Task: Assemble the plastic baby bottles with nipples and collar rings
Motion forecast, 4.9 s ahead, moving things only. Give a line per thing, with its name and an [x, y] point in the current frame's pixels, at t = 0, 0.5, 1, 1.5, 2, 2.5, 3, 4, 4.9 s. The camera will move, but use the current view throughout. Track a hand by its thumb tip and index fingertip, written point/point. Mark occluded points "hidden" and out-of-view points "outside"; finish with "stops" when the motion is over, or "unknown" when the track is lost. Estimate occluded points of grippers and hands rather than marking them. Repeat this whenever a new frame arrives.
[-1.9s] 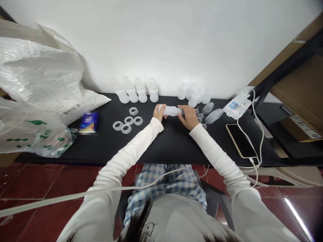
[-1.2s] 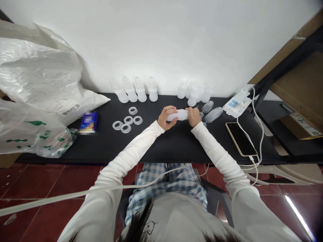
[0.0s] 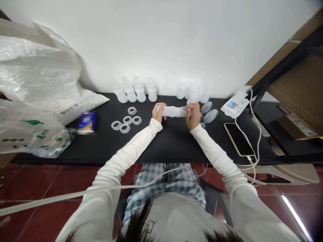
frosted baby bottle: [169, 112] [171, 112] [168, 110] [169, 104] [161, 92] stops
collar ring with nipple: [182, 112] [181, 113] [178, 110] [175, 98] [161, 84] [158, 84] stops
clear bottle cap: [187, 111] [186, 113] [182, 110] [178, 94] [161, 80] [158, 80] stops
white collar ring: [132, 110] [132, 110] [132, 110] [132, 110] [131, 111] [152, 107] [168, 111] [169, 108] [167, 112]
clear silicone nipple: [192, 115] [192, 115] [192, 115] [192, 115] [192, 115] [192, 115] [191, 114] [170, 108] [168, 113]
left hand: [165, 102]/[165, 106] [168, 104]/[167, 109] [164, 102]/[164, 106] [167, 110]/[165, 102] [143, 108]/[139, 102] [156, 113]/[158, 106] [168, 108]/[167, 109] stops
right hand: [187, 109]/[184, 108] [190, 106]/[185, 110] [181, 103]/[183, 107] [173, 100]/[177, 96] [158, 93]/[163, 86] [178, 102]/[180, 103] [189, 114]/[189, 114] [168, 109]/[172, 104] [168, 110]/[169, 110]

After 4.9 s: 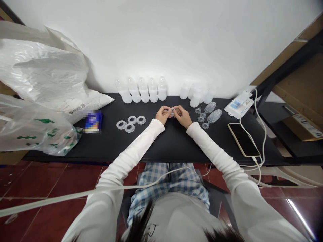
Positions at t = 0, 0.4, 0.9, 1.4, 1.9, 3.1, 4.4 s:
white collar ring: [172, 112] [172, 111] [172, 111] [182, 104] [205, 100] [180, 112] [180, 110]
clear silicone nipple: [172, 113] [172, 114] [172, 113] [183, 103] [205, 101] [185, 113] [185, 111]
frosted baby bottle: [184, 91] [184, 91] [184, 91] [184, 91] [184, 93] [168, 113] [169, 113]
left hand: [174, 110]/[170, 110] [173, 112]/[169, 111] [174, 111]/[169, 110] [179, 105]/[177, 99] [185, 97]/[181, 93] [164, 105]/[167, 110] [163, 106]/[168, 113]
right hand: [172, 110]/[172, 110] [171, 112]/[173, 110] [172, 111]/[175, 108] [184, 104]/[186, 102] [198, 97]/[199, 97] [182, 116]/[182, 115] [183, 113]/[181, 110]

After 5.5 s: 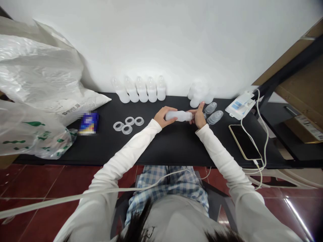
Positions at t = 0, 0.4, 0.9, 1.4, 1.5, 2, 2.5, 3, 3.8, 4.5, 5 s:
white collar ring: [190, 116] [182, 109] [189, 113] [189, 115] [190, 115] [187, 112] [181, 108] [181, 115] [182, 116] [119, 91] [118, 91]
clear silicone nipple: [194, 116] [188, 109] hidden hidden hidden [192, 111] [186, 107] [186, 114] hidden hidden hidden
frosted baby bottle: [177, 116] [170, 111] [176, 113] [177, 116] [178, 116] [175, 113] [170, 110] [170, 116] [170, 117] [123, 100] [122, 100]
clear bottle cap: [214, 118] [214, 118] [214, 118] [214, 118] [214, 118] [213, 112] [223, 102] [188, 115] [187, 116] [117, 85] [115, 85]
left hand: [178, 118]/[176, 111] [166, 103]/[166, 109] [176, 116]/[173, 109] [178, 118]/[176, 111] [179, 121]/[178, 112] [176, 116]/[174, 109] [165, 104]/[166, 107] [169, 105]/[170, 115] [171, 122]/[170, 111] [126, 104]/[119, 102] [146, 121]/[142, 117]
right hand: [202, 102]/[184, 113] [185, 112]/[185, 106] [190, 104]/[191, 117] [190, 109]/[186, 112] [191, 108]/[187, 113] [205, 101]/[206, 101] [214, 100]/[215, 97] [179, 114]/[180, 111] [182, 104]/[186, 113] [204, 127]/[201, 124] [204, 128]/[203, 123]

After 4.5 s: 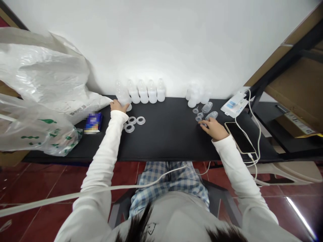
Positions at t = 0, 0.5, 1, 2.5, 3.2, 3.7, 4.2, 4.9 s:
white collar ring: [141, 120] [140, 120] [176, 116] [175, 110] stops
clear silicone nipple: [204, 125] [204, 125] [204, 125] [175, 110] [175, 113] stops
left hand: [128, 105]/[121, 103] [147, 121]/[143, 117] [179, 118]/[178, 114] [176, 108]/[171, 110] [178, 111]/[170, 113] [178, 111]/[173, 112] stops
right hand: [201, 125]/[199, 122] [202, 126]/[201, 122] [202, 126]/[202, 125] [176, 110]/[177, 109] [175, 112]/[177, 113] [174, 113]/[178, 113] [175, 112]/[177, 110] [175, 113]/[179, 112]

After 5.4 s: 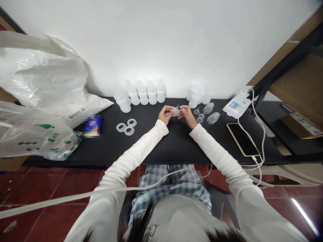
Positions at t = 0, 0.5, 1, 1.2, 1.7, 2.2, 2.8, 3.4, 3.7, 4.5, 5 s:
white collar ring: [175, 112] [206, 103] [201, 101] [188, 107] [179, 113] [183, 114] [184, 117] [189, 115] [180, 111] [180, 113] [180, 118]
clear silicone nipple: [177, 108] [208, 103] [203, 101] [192, 107] [184, 113] hidden hidden hidden [186, 111] [185, 113] hidden
frosted baby bottle: [194, 100] [193, 101] [184, 108] [175, 110] [169, 115] [172, 114] [174, 116] [177, 116] [169, 112] [170, 115] [169, 117]
clear bottle cap: [208, 108] [208, 108] [208, 108] [208, 108] [208, 108] [208, 108] [208, 108] [208, 108] [207, 109] [186, 113] [184, 119]
left hand: [177, 111]/[173, 110] [192, 107]/[186, 100] [186, 112]/[182, 106] [177, 115]/[174, 108] [166, 104]/[166, 113] [170, 108]/[167, 110] [173, 110]/[171, 111] [177, 118]/[175, 113] [166, 106]/[165, 109] [165, 105]/[165, 112] [165, 106]/[165, 114]
right hand: [181, 110]/[180, 108] [200, 99]/[203, 101] [199, 100]/[199, 101] [188, 107]/[188, 105] [181, 116]/[182, 116] [184, 109]/[185, 118] [186, 112]/[183, 115] [194, 105]/[189, 109] [208, 105]/[208, 104] [181, 114]/[180, 109] [182, 115]/[181, 118]

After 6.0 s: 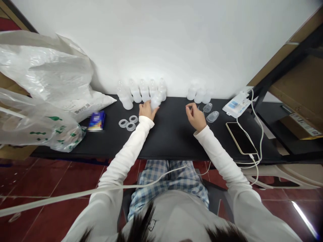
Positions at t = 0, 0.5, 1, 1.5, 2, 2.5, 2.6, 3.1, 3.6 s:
white collar ring: [157, 95] [136, 92] stops
frosted baby bottle: [154, 103] [139, 101] stops
clear bottle cap: [159, 90] [134, 86] stops
white collar ring: [133, 119] [142, 117] [150, 114] [173, 110] [174, 112] [178, 110] [178, 110] [176, 112] [175, 112]
clear silicone nipple: [199, 118] [199, 118] [191, 113] [181, 107] [177, 111] [178, 112] [178, 113] [176, 114] [175, 114]
left hand: [157, 108]/[151, 102] [143, 106]/[136, 101] [161, 119]/[160, 113] [175, 110]/[171, 107] [174, 105]/[172, 109] [179, 111]/[175, 110] [178, 111]/[174, 111] stops
right hand: [186, 108]/[186, 110] [198, 119]/[196, 115] [188, 115]/[188, 111] [181, 105]/[182, 105] [176, 110]/[178, 110] [177, 110]/[179, 108] [177, 110]/[178, 108] stops

